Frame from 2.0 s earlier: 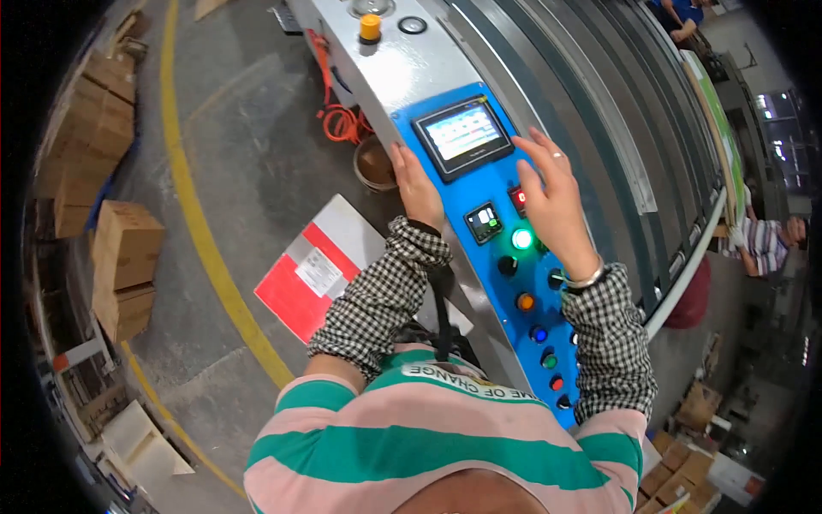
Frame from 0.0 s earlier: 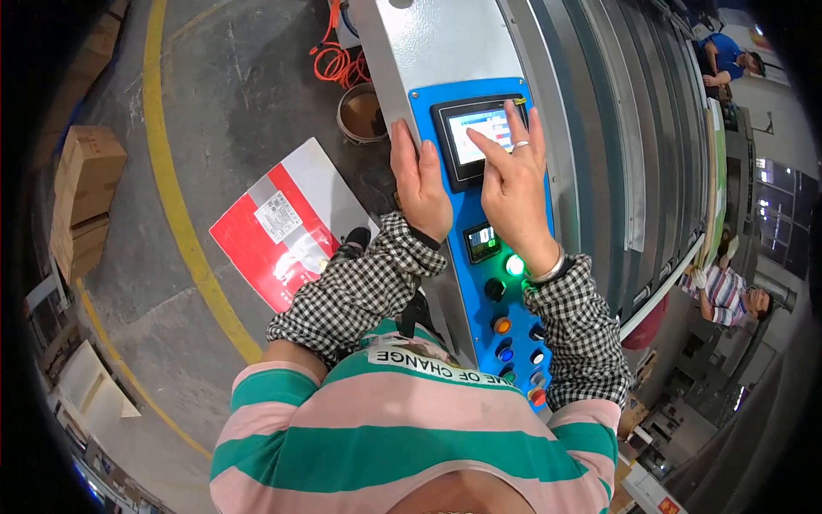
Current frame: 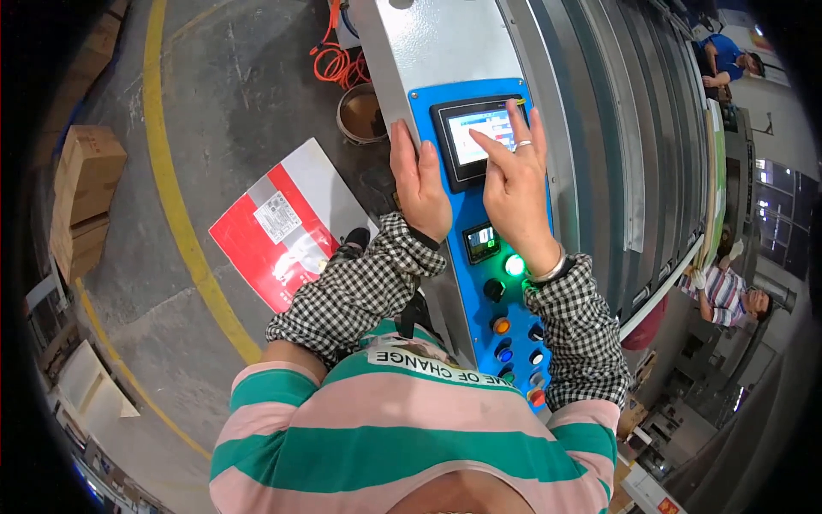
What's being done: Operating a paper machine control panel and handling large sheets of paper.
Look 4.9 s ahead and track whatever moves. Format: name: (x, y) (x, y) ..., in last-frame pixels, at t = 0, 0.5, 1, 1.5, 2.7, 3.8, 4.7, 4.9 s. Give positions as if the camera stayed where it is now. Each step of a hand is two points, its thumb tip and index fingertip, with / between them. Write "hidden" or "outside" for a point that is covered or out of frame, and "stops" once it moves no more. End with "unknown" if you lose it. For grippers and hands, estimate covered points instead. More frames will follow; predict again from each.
right hand: (496, 159)/(478, 130) (497, 158)/(476, 131) (511, 153)/(497, 128) (515, 151)/(506, 116) (511, 153)/(493, 128) (510, 156)/(490, 129) (519, 154)/(498, 127) (520, 159)/(501, 136)

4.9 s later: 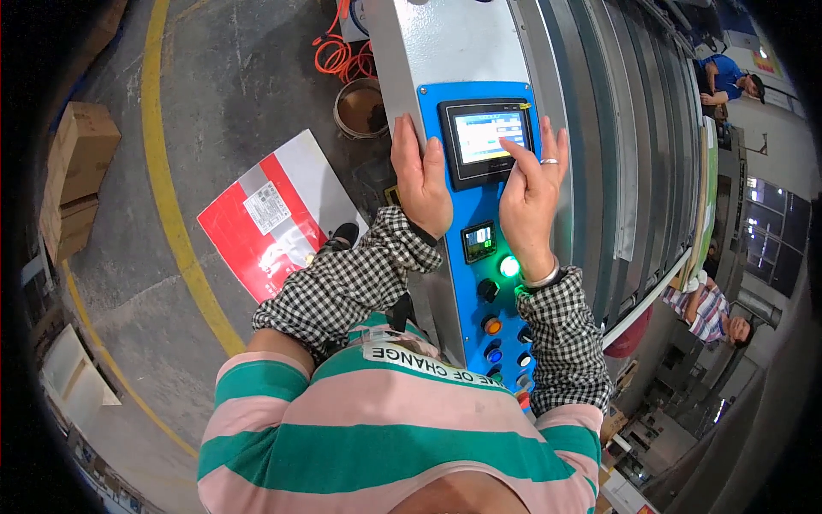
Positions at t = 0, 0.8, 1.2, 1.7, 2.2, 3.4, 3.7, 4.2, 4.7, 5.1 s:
right hand: (521, 167)/(505, 143) (518, 160)/(502, 130) (521, 162)/(504, 132) (520, 161)/(503, 132) (519, 161)/(496, 134) (519, 170)/(501, 142) (520, 167)/(504, 138) (527, 151)/(512, 120) (610, 213)/(599, 214) (598, 352)/(598, 346)

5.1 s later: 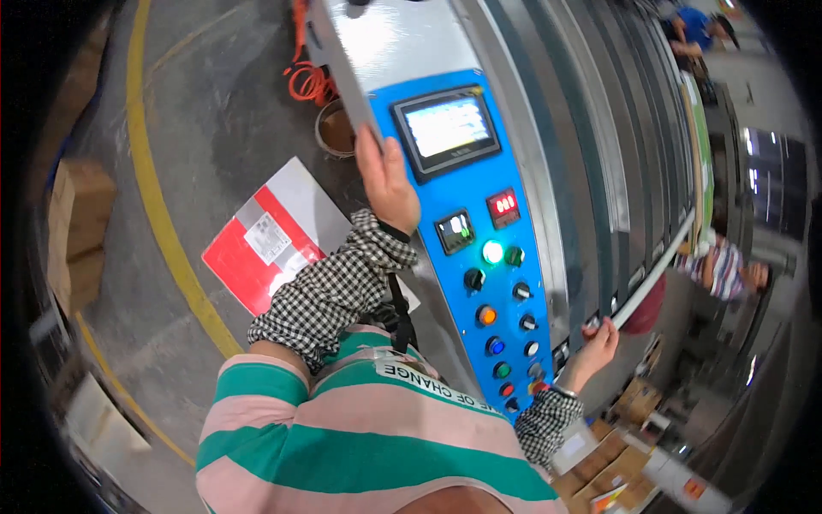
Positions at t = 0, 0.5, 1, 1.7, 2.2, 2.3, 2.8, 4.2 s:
left hand: (390, 141)/(366, 122) (558, 320)/(574, 312) (535, 462)/(543, 462) (563, 452)/(566, 450) (596, 413)/(595, 412) (601, 404)/(600, 404) (618, 393)/(617, 392) (654, 335)/(650, 337)
right hand: (606, 322)/(605, 315) (591, 378)/(579, 376) (541, 454)/(535, 450) (564, 451)/(558, 447) (593, 412)/(589, 412) (598, 403)/(594, 403) (616, 391)/(612, 389) (652, 339)/(648, 335)

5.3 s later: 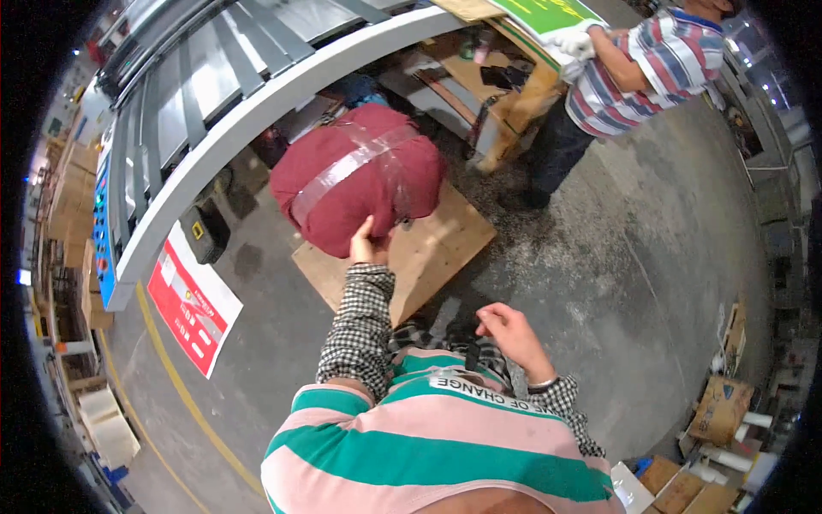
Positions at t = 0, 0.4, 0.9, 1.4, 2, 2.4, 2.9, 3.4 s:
stool with taped maroon cloth cushion: (358, 177) (378, 199) (393, 240) (399, 241) (399, 242) (399, 240) (403, 245) (396, 242)
left hand: (368, 217)/(374, 212) (369, 251)/(367, 244) (377, 305)/(362, 319) (355, 210)/(319, 213) (364, 205)/(340, 206) (358, 207)/(335, 208) (382, 205)/(350, 213) (418, 205)/(382, 208)
right hand: (486, 314)/(483, 317) (540, 315)/(535, 320) (589, 270)/(582, 275) (596, 261)/(591, 269) (549, 220)/(546, 229) (532, 221)/(532, 231) (552, 211)/(554, 221) (550, 196)/(550, 196)

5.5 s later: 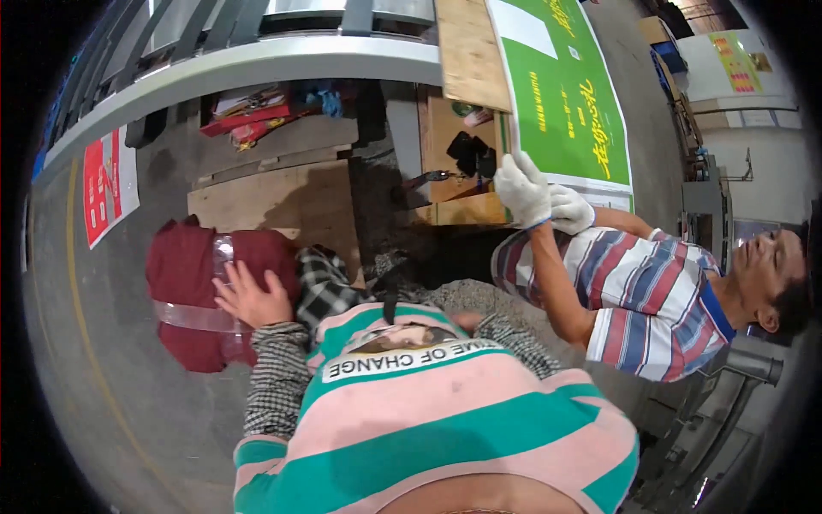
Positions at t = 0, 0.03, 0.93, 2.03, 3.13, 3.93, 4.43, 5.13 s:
large green printed paper sheets: (565, 84) (565, 84) (565, 84) (552, 39) (551, 9) (517, 13) (524, 22) (542, 30)
left hand: (263, 274)/(236, 262) (266, 275)/(239, 262) (269, 286)/(243, 276) (336, 101)/(332, 115) (472, 40)/(456, 76) (441, 70)/(406, 98) (451, 75)/(449, 92) (460, 139)/(451, 165)
right hand: (440, 322)/(437, 331) (440, 318)/(437, 328) (378, 220)/(392, 232) (529, 153)/(503, 146) (525, 116)/(506, 102) (491, 166)/(467, 151) (463, 163)/(432, 150) (508, 200)/(482, 186)

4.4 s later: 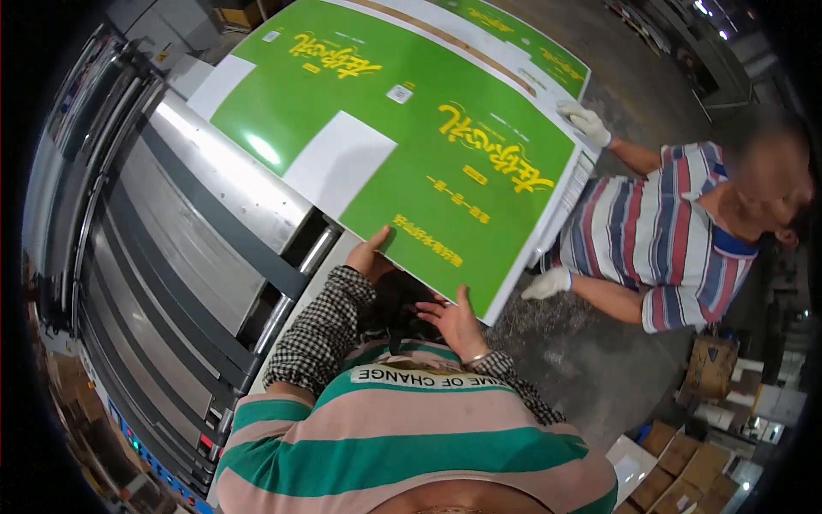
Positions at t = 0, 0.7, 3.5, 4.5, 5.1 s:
large green printed paper sheets: (381, 139) (408, 137) (385, 150) stops
left hand: (386, 227)/(398, 228) (450, 281)/(459, 286) (403, 327)/(395, 311) (406, 306)/(399, 285) (457, 343)/(434, 362)
right hand: (467, 285)/(437, 288) (519, 277)/(492, 275) (474, 339)/(470, 349) (469, 287)/(463, 284) (510, 270)/(518, 271)

